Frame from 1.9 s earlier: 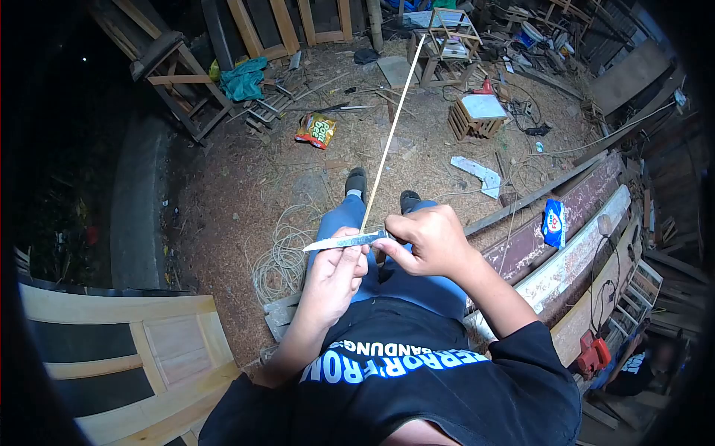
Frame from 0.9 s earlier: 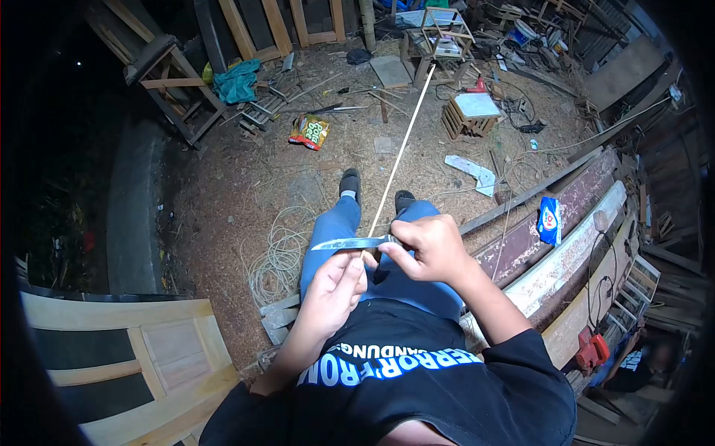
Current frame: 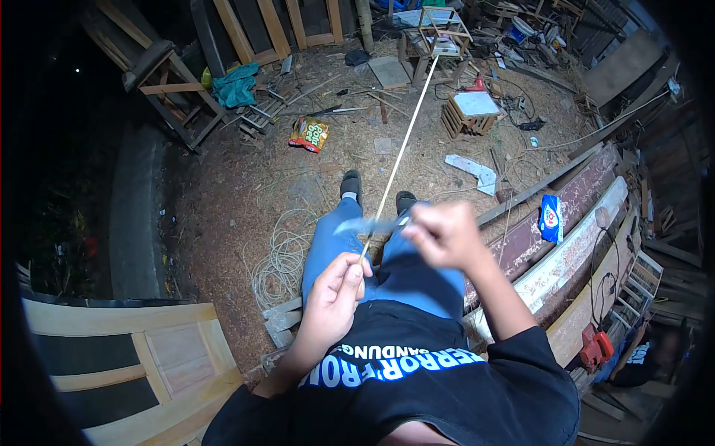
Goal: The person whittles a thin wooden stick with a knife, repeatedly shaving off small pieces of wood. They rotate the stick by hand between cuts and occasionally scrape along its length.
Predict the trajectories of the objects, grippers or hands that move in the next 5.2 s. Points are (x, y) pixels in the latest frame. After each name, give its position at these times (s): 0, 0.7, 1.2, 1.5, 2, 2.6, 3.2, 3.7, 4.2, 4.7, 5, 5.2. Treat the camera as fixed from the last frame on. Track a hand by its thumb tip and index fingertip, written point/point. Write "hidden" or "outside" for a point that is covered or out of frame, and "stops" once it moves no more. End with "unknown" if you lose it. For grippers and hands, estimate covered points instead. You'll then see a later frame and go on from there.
thin wooden stick: (399, 158) (394, 163) (411, 154) (405, 164) (398, 152) (392, 155) (386, 168) (400, 155) (391, 188) (391, 152) (406, 186) (403, 162)
knife with dark handle: (393, 224) (398, 216) (382, 245) (389, 227) (370, 255) (375, 252) (383, 217) (366, 256) (448, 153) (366, 253) (429, 165) (387, 230)
left hand: (359, 265)/(370, 275) (356, 267)/(363, 275) (361, 255)/(370, 268) (361, 263)/(368, 272) (353, 259)/(365, 267) (353, 264)/(362, 274) (355, 265)/(362, 272) (355, 261)/(365, 270) (347, 279)/(354, 295) (353, 260)/(363, 268) (359, 279)/(366, 285) (355, 270)/(362, 275)
right hand: (402, 231)/(423, 233) (406, 210)/(431, 218) (384, 250)/(415, 249) (391, 233)/(422, 235) (371, 261)/(403, 256) (378, 252)/(405, 250) (387, 226)/(412, 230) (368, 262)/(396, 254) (448, 160)/(461, 176) (370, 258)/(399, 254) (420, 189)/(431, 202) (393, 239)/(421, 240)

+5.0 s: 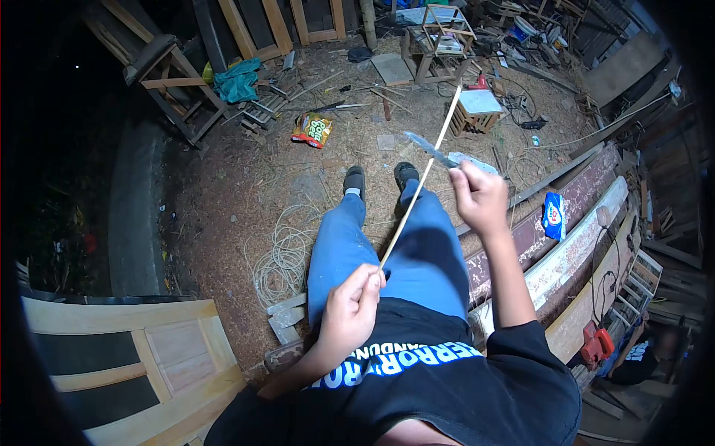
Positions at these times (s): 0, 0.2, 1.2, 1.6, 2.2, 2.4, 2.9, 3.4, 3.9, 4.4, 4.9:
thin wooden stick: (422, 180) (419, 156) (428, 152) (376, 155) (261, 171) (286, 169) (382, 171) (426, 140) (441, 142) (426, 160) (387, 186)
knife with dark handle: (444, 159) (403, 223) (386, 260) (461, 166) (396, 198) (423, 188) (478, 158) (405, 200) (415, 203) (435, 186) (512, 144)
left hand: (375, 272)/(382, 279) (371, 263)/(378, 269) (373, 265)/(381, 272) (355, 266)/(362, 265) (324, 209)/(331, 209) (315, 218)/(261, 207) (334, 204)/(331, 204) (392, 204)/(394, 210) (400, 215)/(400, 214) (388, 227)/(391, 231) (357, 246)/(360, 249)
right hand: (435, 183)/(445, 196) (409, 232)/(436, 234) (389, 265)/(418, 259) (461, 172)/(458, 200) (365, 232)/(387, 233) (394, 214)/(415, 216) (461, 173)/(472, 176) (409, 208)/(431, 209) (417, 212)/(444, 213) (437, 192)/(463, 201) (506, 148)/(500, 152)

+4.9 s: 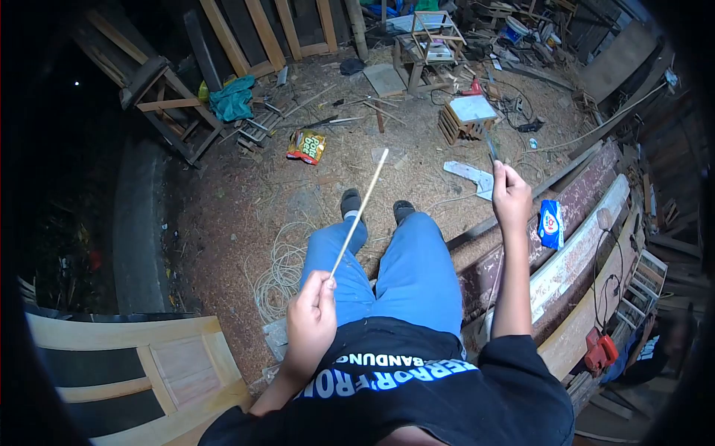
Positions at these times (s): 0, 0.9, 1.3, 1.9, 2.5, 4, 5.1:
thin wooden stick: (359, 215) (378, 189) (369, 205) (359, 191) (363, 207) (369, 209) (369, 206)
knife with dark handle: (495, 158) (393, 216) (423, 171) (354, 254) (356, 261) (354, 271) (385, 230)
left hand: (329, 276)/(334, 278) (346, 267)/(354, 275) (331, 287)/(337, 296) (329, 268)/(339, 272) (326, 290)/(331, 290) (335, 285)/(345, 291) (339, 278)/(346, 282)
right hand: (488, 164)/(483, 167) (390, 223)/(422, 228) (426, 179)/(439, 193) (360, 261)/(390, 261) (356, 260)/(396, 259) (356, 276)/(387, 271) (382, 237)/(414, 237)

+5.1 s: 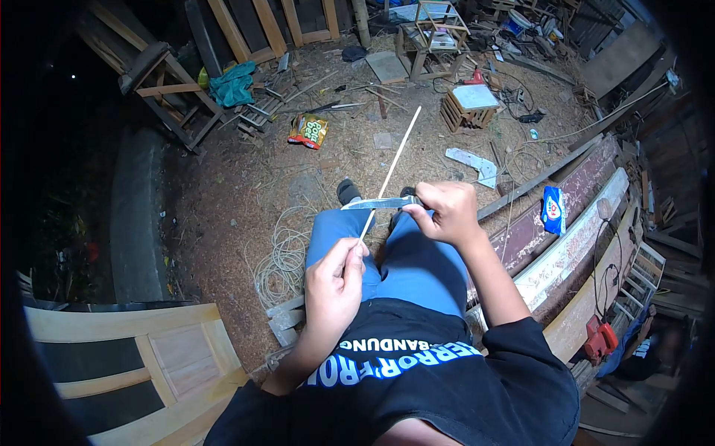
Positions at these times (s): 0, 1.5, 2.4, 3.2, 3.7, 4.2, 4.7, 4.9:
thin wooden stick: (389, 175) (386, 174) (383, 182) (386, 172) (382, 188) (370, 179) (380, 162) (375, 162)
knife with dark handle: (402, 202) (371, 232) (385, 213) (375, 236) (410, 170) (411, 184) (375, 225) (377, 209)
left hand: (358, 249)/(364, 254) (356, 241)/(364, 250) (359, 246)/(368, 258) (358, 243)/(368, 252) (356, 254)/(363, 264) (346, 243)/(355, 250) (354, 236)/(362, 243) (356, 234)/(363, 240)
right hand: (400, 208)/(431, 209) (376, 238)/(400, 239) (389, 217)/(406, 218) (379, 242)/(403, 243) (408, 186)/(422, 196) (415, 192)/(426, 203) (380, 234)/(409, 234) (377, 218)/(405, 220)

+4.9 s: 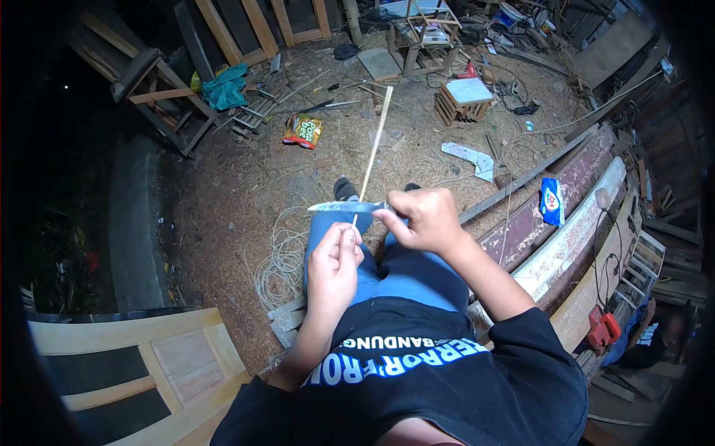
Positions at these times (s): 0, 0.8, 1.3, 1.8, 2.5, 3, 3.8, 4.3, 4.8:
thin wooden stick: (371, 159) (376, 180) (386, 192) (389, 181) (382, 190) (376, 196) (377, 202) stops
knife with dark handle: (374, 207) (400, 163) (413, 150) (414, 152) (420, 165) (418, 175) (413, 189) (418, 177) (409, 188)
left hand: (354, 233)/(362, 239) (348, 246)/(354, 254) (357, 250)/(363, 263) (368, 227)/(376, 234) (358, 245)/(364, 248) (350, 247)/(352, 242) stops
right hand: (375, 216)/(403, 218) (401, 173)/(422, 183) (412, 158)/(408, 177) (400, 168)/(399, 182) (419, 173)/(438, 186) (419, 181)/(441, 192) (415, 194)/(437, 204) (422, 186)/(441, 195) (417, 196)/(434, 206)

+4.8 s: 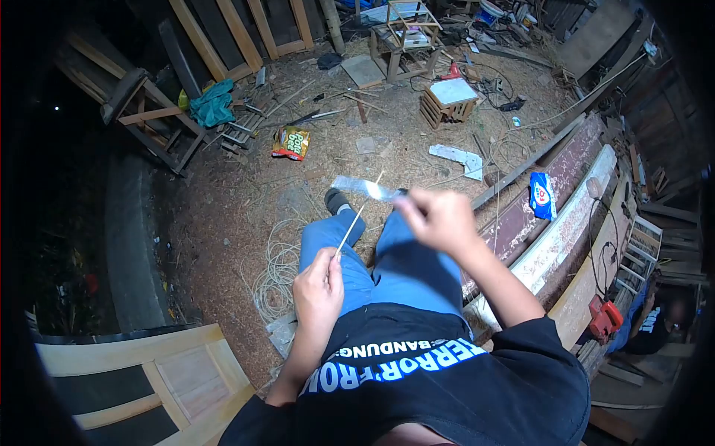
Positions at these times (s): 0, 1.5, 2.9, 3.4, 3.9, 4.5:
knife with dark handle: (390, 195) (392, 191) (402, 183) (372, 227) (393, 195) (389, 207)
left hand: (334, 258)/(335, 256) (336, 257)/(337, 254) (339, 254)/(339, 256) (341, 258)/(346, 259) (345, 260)/(352, 266) (342, 263)/(350, 271)
right hand: (398, 203)/(417, 211) (389, 197)/(412, 206) (399, 190)/(424, 202) (374, 233)/(400, 234) (393, 205)/(418, 214) (391, 213)/(413, 218)

